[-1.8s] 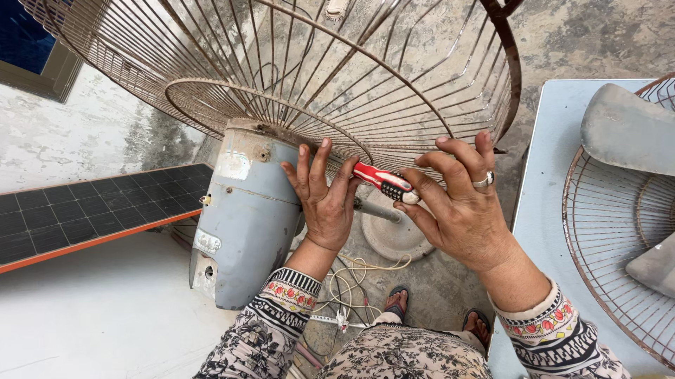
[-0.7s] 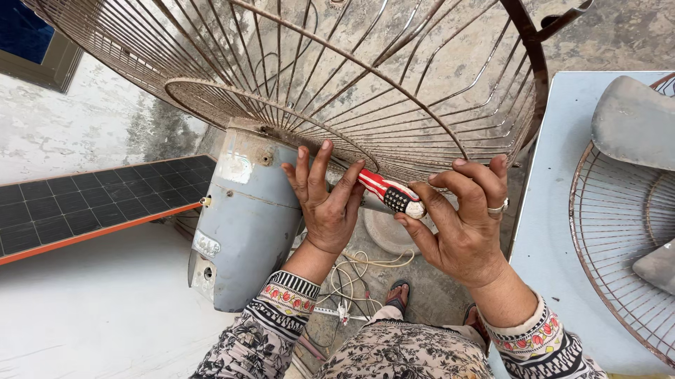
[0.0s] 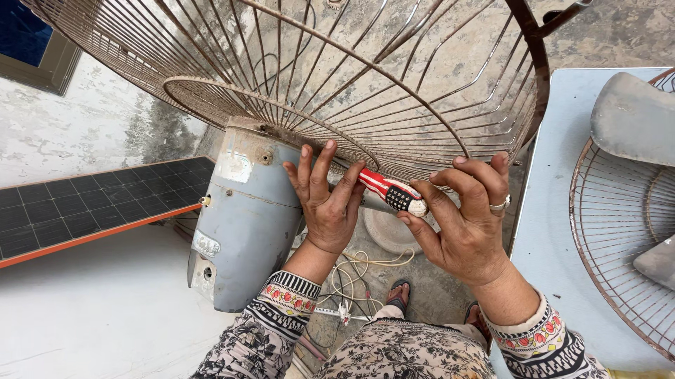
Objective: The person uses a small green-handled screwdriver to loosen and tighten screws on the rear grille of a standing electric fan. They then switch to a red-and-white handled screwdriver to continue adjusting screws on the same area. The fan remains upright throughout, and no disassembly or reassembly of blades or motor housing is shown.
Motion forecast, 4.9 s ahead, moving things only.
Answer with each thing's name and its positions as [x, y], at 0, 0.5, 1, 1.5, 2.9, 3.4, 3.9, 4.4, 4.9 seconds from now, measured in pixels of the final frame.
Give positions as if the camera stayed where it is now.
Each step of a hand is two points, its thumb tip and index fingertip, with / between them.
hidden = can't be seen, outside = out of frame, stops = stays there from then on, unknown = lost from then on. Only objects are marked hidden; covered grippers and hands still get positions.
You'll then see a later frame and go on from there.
red-and-white flag-pattern screwdriver: [387, 191] [389, 191] [389, 192] [359, 218] [303, 194] [305, 198] [315, 201] [306, 212] [302, 311]
left hand: [363, 182]/[363, 162] [364, 182]/[365, 163] [366, 184]/[365, 166] [336, 201]/[339, 177] [240, 240]/[222, 214] [241, 243]/[226, 218] [243, 244]/[231, 222] [244, 248]/[229, 227] [297, 276]/[287, 253]
right hand: [395, 215]/[414, 186] [398, 216]/[417, 188] [398, 214]/[420, 188] [402, 234]/[406, 214] [343, 178]/[349, 164] [341, 175]/[347, 163] [358, 172]/[355, 166] [334, 185]/[339, 170] [254, 345]/[296, 307]

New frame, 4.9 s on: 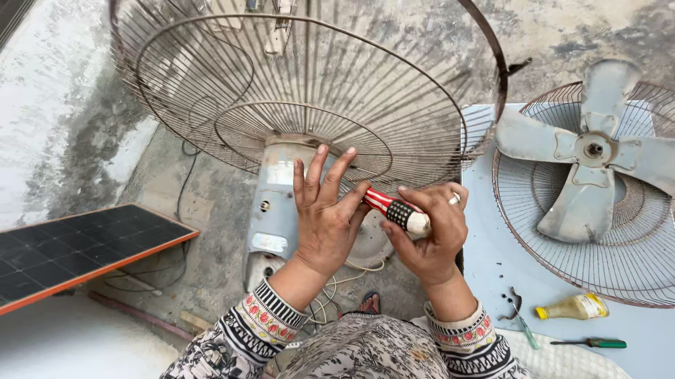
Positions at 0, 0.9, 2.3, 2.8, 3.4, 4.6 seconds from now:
red-and-white flag-pattern screwdriver: [392, 210] [405, 176] [402, 164] [401, 164] [399, 163] [402, 170]
left hand: [370, 206]/[365, 188] [347, 167]/[363, 137] [351, 166]/[360, 146] [347, 168]/[357, 147] [360, 169]/[361, 149] [379, 176]/[385, 157]
right hand: [380, 220]/[403, 191] [411, 184]/[435, 165] [405, 174]/[430, 151] [404, 173]/[428, 151] [403, 171]/[415, 153] [407, 172]/[420, 161]

